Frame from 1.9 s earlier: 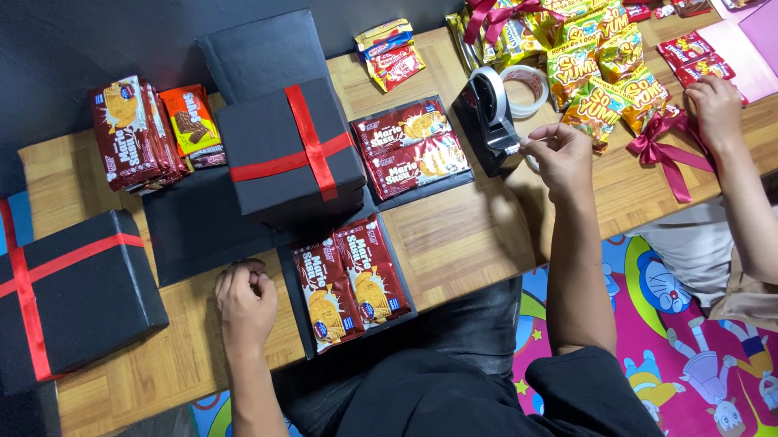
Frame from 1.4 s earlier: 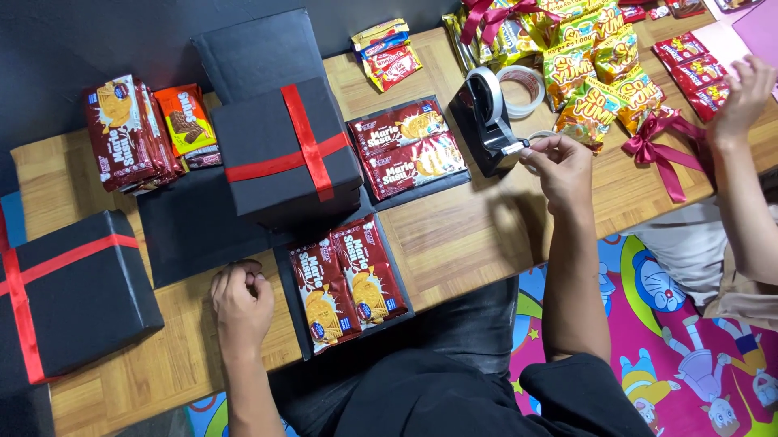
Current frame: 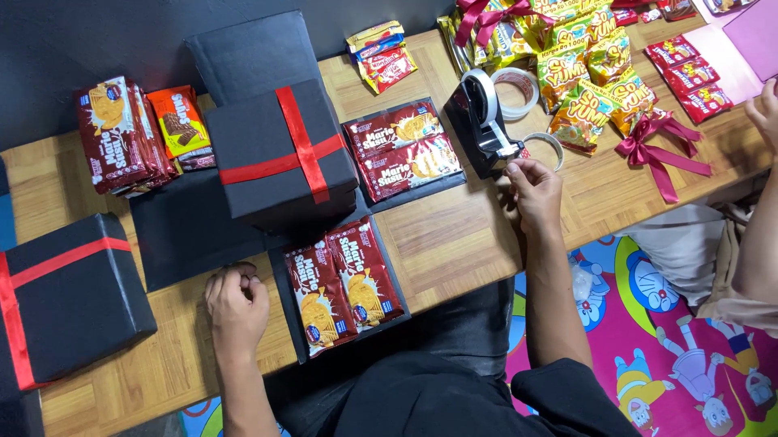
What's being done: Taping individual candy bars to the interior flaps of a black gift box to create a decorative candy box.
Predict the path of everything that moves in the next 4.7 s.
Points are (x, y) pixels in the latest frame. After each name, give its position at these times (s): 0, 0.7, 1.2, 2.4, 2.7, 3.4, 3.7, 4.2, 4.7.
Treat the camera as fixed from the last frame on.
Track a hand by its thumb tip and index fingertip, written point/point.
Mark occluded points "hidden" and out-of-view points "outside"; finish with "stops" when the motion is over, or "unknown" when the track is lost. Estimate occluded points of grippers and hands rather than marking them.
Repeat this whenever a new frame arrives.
clear tape strip: (503, 180) (493, 191) (396, 211) (365, 226) stops
left hand: (255, 282)/(254, 273) (257, 280)/(255, 273) (254, 279)/(252, 274) (344, 285)/(353, 239) (350, 283)/(354, 252) (384, 335)/(371, 278) (377, 327)/(374, 279) (378, 328)/(373, 271) (375, 325)/(370, 272)
right hand: (510, 164)/(512, 161) (496, 183)/(496, 178) (403, 221)/(392, 193) (374, 228)/(366, 204) (373, 228)/(365, 206) (379, 223)/(368, 203) (378, 223)/(369, 202) (376, 225)/(373, 201) (373, 224)/(377, 202)

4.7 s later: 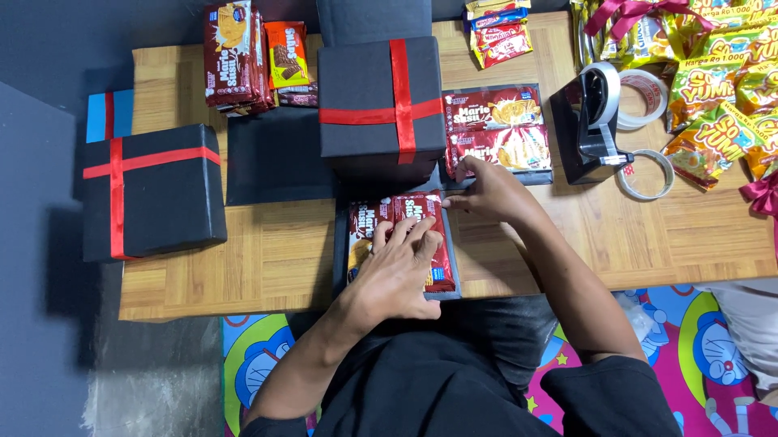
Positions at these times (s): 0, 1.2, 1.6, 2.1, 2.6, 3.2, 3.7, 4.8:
left hand: (429, 300)/(439, 248) (434, 301)/(438, 250) (436, 302)/(439, 248) (434, 301)/(439, 249) (430, 302)/(438, 255) (430, 303)/(435, 260) (350, 233)/(333, 212) (333, 226)/(321, 209)
right hand: (449, 203)/(459, 183) (475, 205)/(475, 193) (464, 216)/(460, 201) (472, 226)/(447, 201) (467, 230)/(450, 206) (478, 228)/(471, 200) (525, 217)/(517, 212) (628, 149)/(622, 143)

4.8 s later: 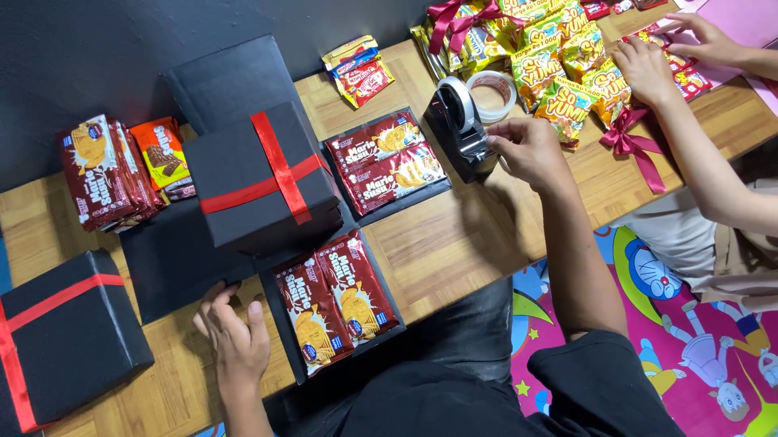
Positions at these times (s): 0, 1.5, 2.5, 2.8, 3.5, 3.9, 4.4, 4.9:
clear tape strip: (483, 142) (488, 180) (305, 289) (278, 311) (273, 316) stops
left hand: (253, 304)/(237, 291) (252, 304)/(235, 291) (287, 330)/(266, 317) (288, 317)/(271, 322) (268, 319)/(265, 328) (263, 322)/(263, 332) stops
right hand: (492, 142)/(486, 138) (493, 176)/(490, 171) (317, 286)/(317, 283) (295, 305)/(295, 302) (286, 309)/(282, 305) (283, 311)/(279, 308) (292, 306)/(274, 293) (293, 318)/(289, 290)

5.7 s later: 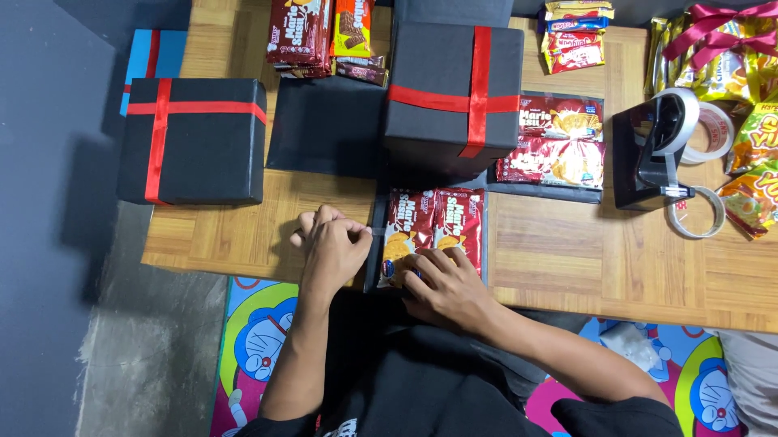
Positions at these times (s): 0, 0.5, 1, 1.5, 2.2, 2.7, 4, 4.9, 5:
clear tape strip: hidden hidden hidden hidden hidden hidden (656, 231) (487, 241) (481, 241)
left hand: (367, 233)/(365, 235) (355, 229)/(362, 231) (368, 242)/(378, 255) (345, 207)/(344, 211) (350, 211)/(348, 209) (349, 208)/(345, 210) (349, 211)/(346, 213) (423, 275)/(416, 227) (437, 294)/(432, 235)
right hand: (399, 287)/(411, 274) (395, 288)/(408, 273) (396, 293)/(406, 272) (403, 293)/(405, 277) (651, 207)/(656, 202) (694, 175)/(682, 182) (668, 220)/(667, 222) (497, 246)/(499, 251) (492, 244)/(494, 249)

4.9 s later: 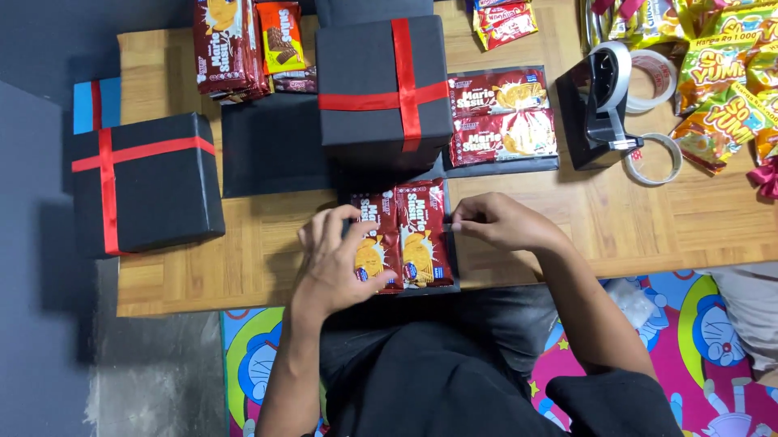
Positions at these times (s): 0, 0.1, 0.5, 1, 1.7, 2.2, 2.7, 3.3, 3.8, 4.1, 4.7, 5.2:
left hand: (391, 273)/(376, 228) (409, 289)/(393, 232) (428, 299)/(431, 235) (430, 300)/(442, 234) (428, 296)/(441, 237) (428, 297)/(439, 238) (431, 296)/(439, 235) (430, 295)/(438, 235) (439, 302)/(443, 230) (376, 254)/(361, 204) (323, 230)/(316, 205) (328, 228)/(319, 203)
right hand: (459, 230)/(462, 234) (454, 229)/(458, 233) (453, 231)/(458, 237) (455, 232)/(457, 237) (461, 233)/(458, 220) (459, 233)/(468, 211) (479, 222)/(479, 213) (470, 234)/(472, 218) (490, 228)/(488, 217) (535, 206)/(529, 207) (627, 130)/(620, 136) (632, 132)/(626, 130)

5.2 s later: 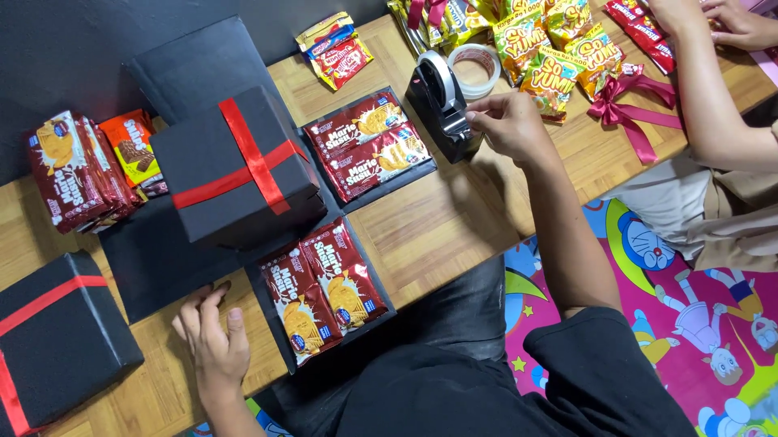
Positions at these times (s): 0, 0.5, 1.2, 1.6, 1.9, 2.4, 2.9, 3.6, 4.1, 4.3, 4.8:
clear tape strip: (459, 118) (472, 131) (478, 145) (472, 157) (469, 163) (470, 158) (459, 166) (329, 266) (270, 316) (267, 320) (278, 337)
left hand: (238, 310)/(225, 288) (239, 308)/(226, 286) (242, 308)/(228, 287) (240, 308)/(228, 288) (241, 309)/(228, 288) (238, 305)/(230, 286) (238, 304)/(228, 284) (236, 329)/(233, 320) (270, 327)/(264, 328) (260, 333)/(259, 341) (263, 341)/(264, 348)
right hand: (469, 116)/(466, 115) (481, 137)/(483, 124) (485, 147)/(481, 145) (482, 154)/(478, 148) (475, 152)/(473, 148) (474, 152)/(473, 148) (465, 163)/(463, 160) (333, 267)/(332, 261) (297, 321)/(290, 317) (297, 323)/(285, 316) (293, 369)/(285, 330)

